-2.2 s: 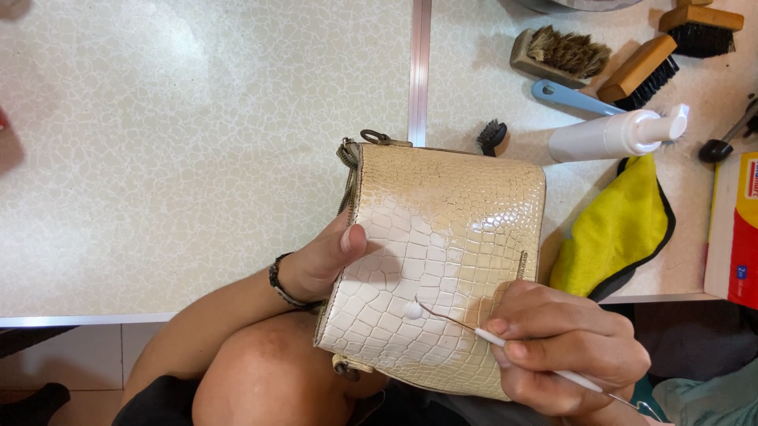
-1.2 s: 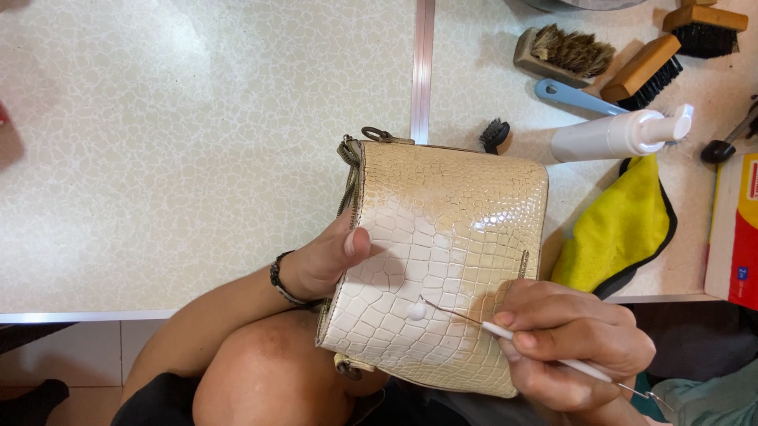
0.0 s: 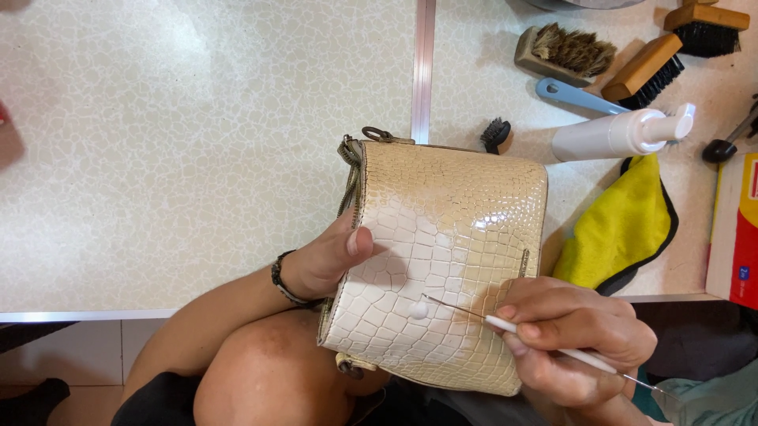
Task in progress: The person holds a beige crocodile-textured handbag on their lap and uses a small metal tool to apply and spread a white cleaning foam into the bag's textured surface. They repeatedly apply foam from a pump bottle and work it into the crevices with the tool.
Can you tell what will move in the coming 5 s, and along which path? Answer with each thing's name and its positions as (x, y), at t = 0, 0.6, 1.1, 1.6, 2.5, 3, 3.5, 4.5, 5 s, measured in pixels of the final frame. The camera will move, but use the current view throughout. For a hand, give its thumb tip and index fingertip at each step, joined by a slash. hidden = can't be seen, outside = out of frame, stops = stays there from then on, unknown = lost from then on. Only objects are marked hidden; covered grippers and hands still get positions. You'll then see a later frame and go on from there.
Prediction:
metal pick tool with white handle: (552, 346) (550, 351) (544, 361) (545, 361) (546, 361) (547, 358) (547, 358) (548, 358) (545, 364)
right hand: (508, 344)/(522, 335) (511, 356)/(523, 341) (512, 371)/(515, 357) (511, 377)/(517, 359) (512, 373)/(517, 356) (514, 372)/(519, 355) (510, 376)/(518, 356) (513, 375)/(518, 355) (515, 374)/(517, 360)

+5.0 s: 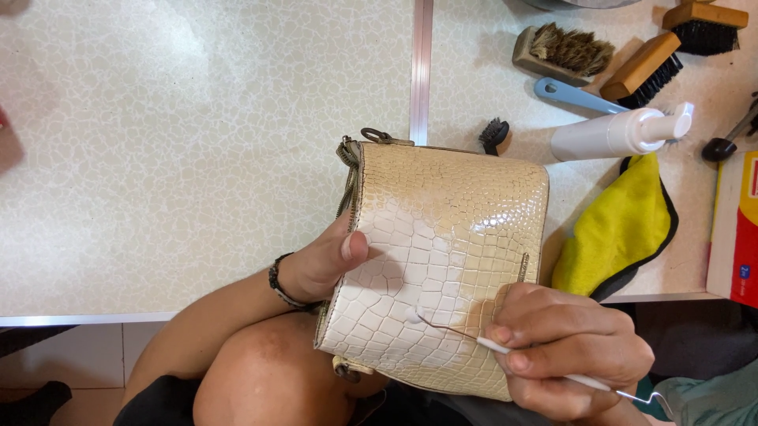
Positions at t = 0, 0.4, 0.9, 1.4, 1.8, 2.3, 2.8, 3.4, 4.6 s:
beige crocodile-textured handbag: (437, 265) (438, 263) (437, 265) (439, 260) (422, 215) (424, 212) (434, 245) (437, 249) (437, 251)
metal pick tool with white handle: (544, 364) (546, 359) (545, 362) (575, 346) (530, 379) (530, 376) (586, 352) (556, 352) (554, 354)
left hand: (359, 244)/(431, 185) (359, 241)/(429, 180) (360, 242)/(428, 179) (360, 254)/(424, 184) (374, 294)/(425, 197) (355, 289)/(420, 184) (344, 253)/(413, 176) (344, 267)/(431, 194) (348, 272)/(426, 203)
right hand: (514, 374)/(516, 360) (508, 378)/(514, 357) (508, 379)/(514, 356) (537, 344)/(540, 327) (499, 350)/(513, 348) (498, 348)/(510, 344) (609, 392)/(554, 360) (509, 363)/(529, 352) (512, 370)/(529, 353)

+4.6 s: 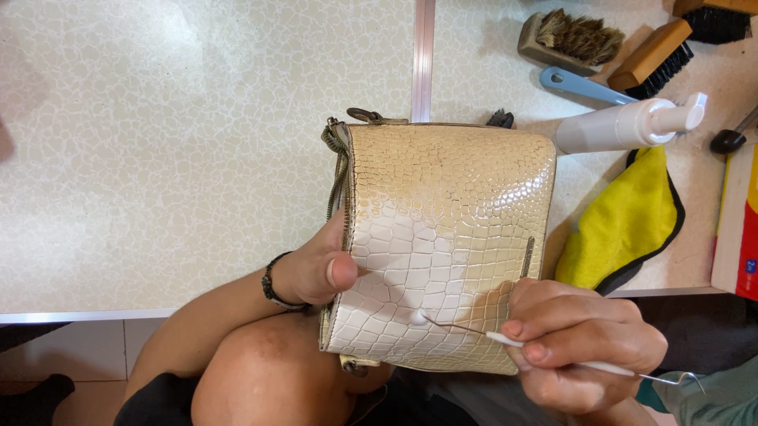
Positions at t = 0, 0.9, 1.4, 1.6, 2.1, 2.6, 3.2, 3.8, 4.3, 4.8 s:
metal pick tool with white handle: (560, 354) (564, 351) (564, 348) (562, 351) (562, 351) (561, 351) (564, 348) (562, 350) (585, 342) (573, 333)
left hand: (347, 271)/(428, 198) (345, 270)/(427, 199) (343, 267)/(434, 192) (344, 266)/(432, 187) (343, 268)/(434, 187) (342, 271)/(424, 284) (346, 270)/(433, 191) (344, 271)/(434, 210) (349, 264)/(437, 195) (360, 258)/(436, 188)
right hand: (517, 370)/(534, 353) (519, 364)/(538, 349) (522, 363)/(536, 349) (519, 364)/(536, 350) (520, 365)/(533, 350) (522, 365)/(535, 349) (521, 363)/(538, 348) (520, 365)/(536, 348) (536, 348)/(584, 333) (522, 345)/(564, 347)

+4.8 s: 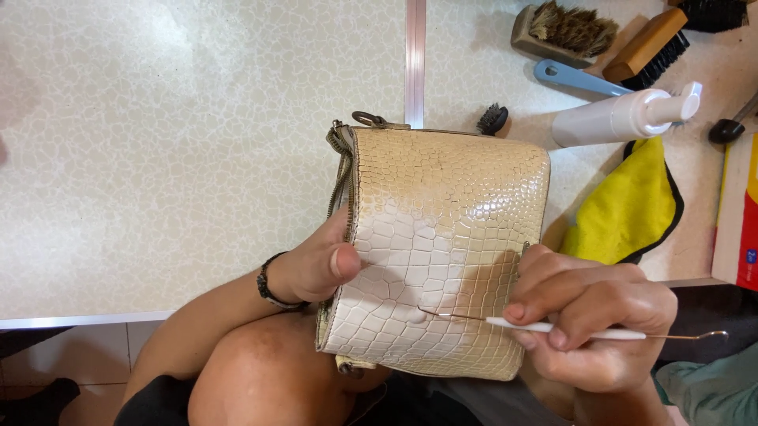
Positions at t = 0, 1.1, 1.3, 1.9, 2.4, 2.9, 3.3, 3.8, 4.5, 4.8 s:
right hand: (516, 342)/(558, 343) (505, 332)/(547, 335) (528, 338)/(553, 324) (523, 355)/(533, 335) stops

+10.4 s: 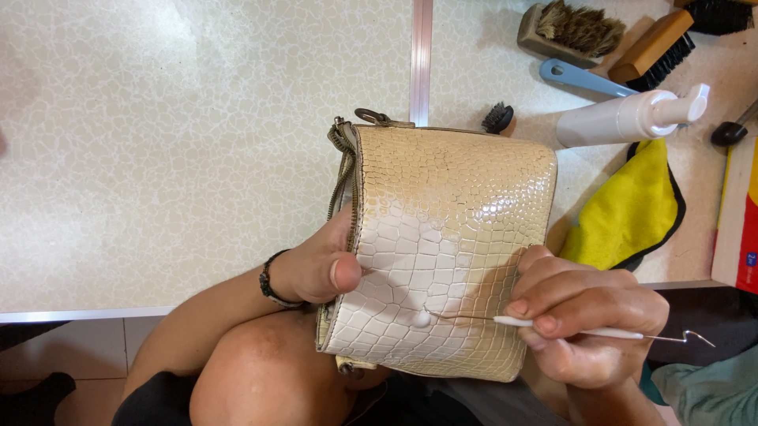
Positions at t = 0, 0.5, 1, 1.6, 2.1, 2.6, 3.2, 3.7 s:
metal pick tool with white handle: (568, 328) (569, 326) (569, 325) (568, 346) (564, 335) (562, 346) (579, 361) (566, 348)
right hand: (528, 342)/(541, 328) (528, 341)/(542, 328) (528, 341)/(542, 328) (517, 342)/(537, 332) (516, 329)/(537, 323) (517, 332)/(541, 328) (537, 347)/(522, 324) (523, 335)/(505, 318)

